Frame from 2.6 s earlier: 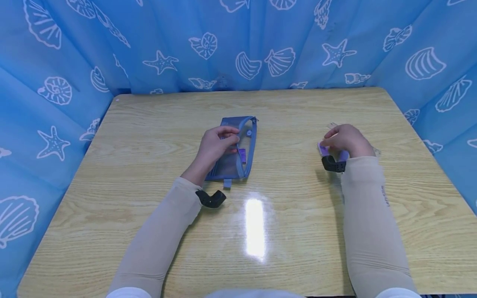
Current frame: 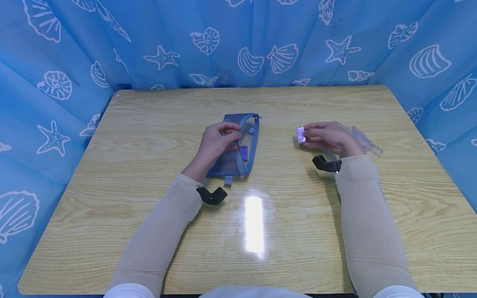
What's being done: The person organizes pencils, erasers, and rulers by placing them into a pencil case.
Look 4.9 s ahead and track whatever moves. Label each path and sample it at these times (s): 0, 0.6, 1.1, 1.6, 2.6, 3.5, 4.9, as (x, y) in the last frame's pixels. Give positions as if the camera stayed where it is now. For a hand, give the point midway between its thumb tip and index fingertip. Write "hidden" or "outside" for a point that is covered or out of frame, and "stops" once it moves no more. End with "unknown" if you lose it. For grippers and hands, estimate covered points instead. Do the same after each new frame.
purple eraser: (301, 135) (282, 140) (267, 144) (256, 150) (250, 152) (247, 154) (247, 154)
right hand: (307, 132) (289, 136) (275, 140) (263, 144) (257, 148) (263, 144) (348, 153)

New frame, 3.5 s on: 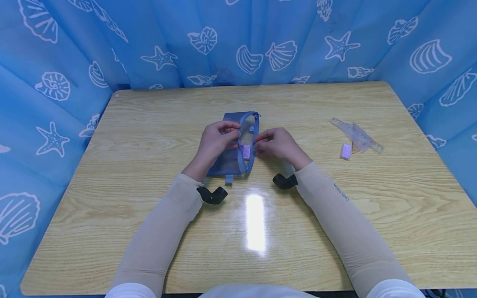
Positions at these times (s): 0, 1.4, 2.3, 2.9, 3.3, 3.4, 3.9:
purple eraser: (346, 151) (346, 153) (322, 145) (303, 141) (289, 140) (286, 140) (272, 145)
right hand: (262, 142) (348, 150) (328, 142) (309, 136) (295, 135) (292, 135) (279, 140)

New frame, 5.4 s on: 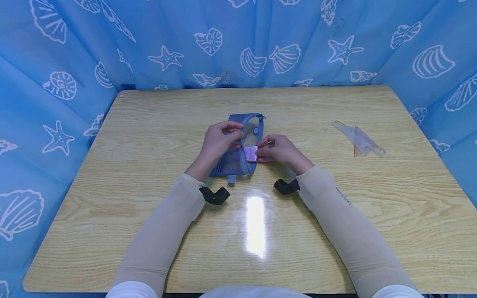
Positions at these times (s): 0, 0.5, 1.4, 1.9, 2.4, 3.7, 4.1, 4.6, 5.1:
right hand: (261, 149) (261, 151) (260, 153) (258, 155) (255, 155) (361, 130) (363, 134) stops

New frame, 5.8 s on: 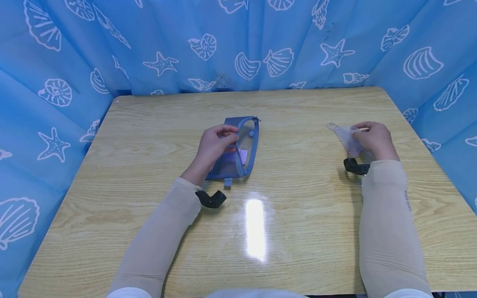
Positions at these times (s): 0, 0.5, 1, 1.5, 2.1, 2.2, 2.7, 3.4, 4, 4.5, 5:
clear plastic protractor: (347, 139) (338, 138) (324, 134) (306, 135) (290, 140) (287, 140) (273, 143) (260, 145) (250, 145) (244, 147) (243, 148)
right hand: (359, 130) (348, 127) (338, 125) (320, 129) (304, 133) (301, 133) (287, 138) (277, 143) (266, 144) (258, 146) (255, 148)

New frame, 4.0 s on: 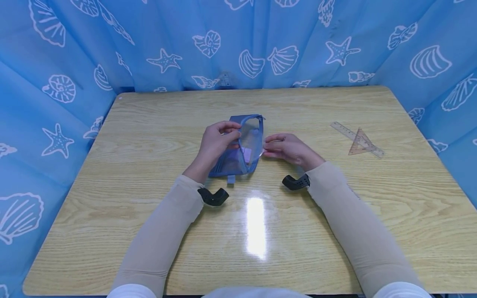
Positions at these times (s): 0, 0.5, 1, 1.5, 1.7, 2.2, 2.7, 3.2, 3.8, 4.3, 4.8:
clear straight ruler: (358, 140) (358, 140) (358, 140) (358, 140) (358, 140) (358, 140) (358, 140) (359, 139) (356, 140) (351, 140) (347, 140)
right hand: (270, 143) (262, 144) (258, 147) (258, 149) (258, 149) (291, 134) (361, 128) (363, 138) (362, 139) (361, 136) (351, 134)

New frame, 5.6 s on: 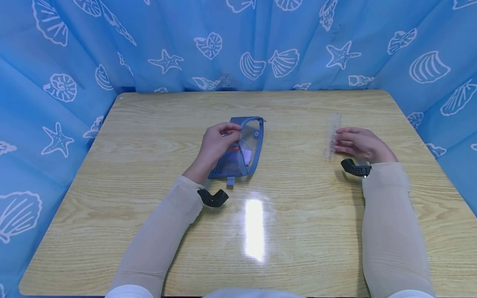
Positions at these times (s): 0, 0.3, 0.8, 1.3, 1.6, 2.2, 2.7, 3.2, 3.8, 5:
clear straight ruler: (333, 138) (323, 138) (304, 140) (285, 146) (276, 150) (272, 151) (273, 153) (266, 151) (258, 150) (249, 149)
right hand: (339, 134) (329, 133) (310, 137) (291, 143) (283, 146) (281, 149) (281, 151) (274, 149) (267, 145) (257, 147)

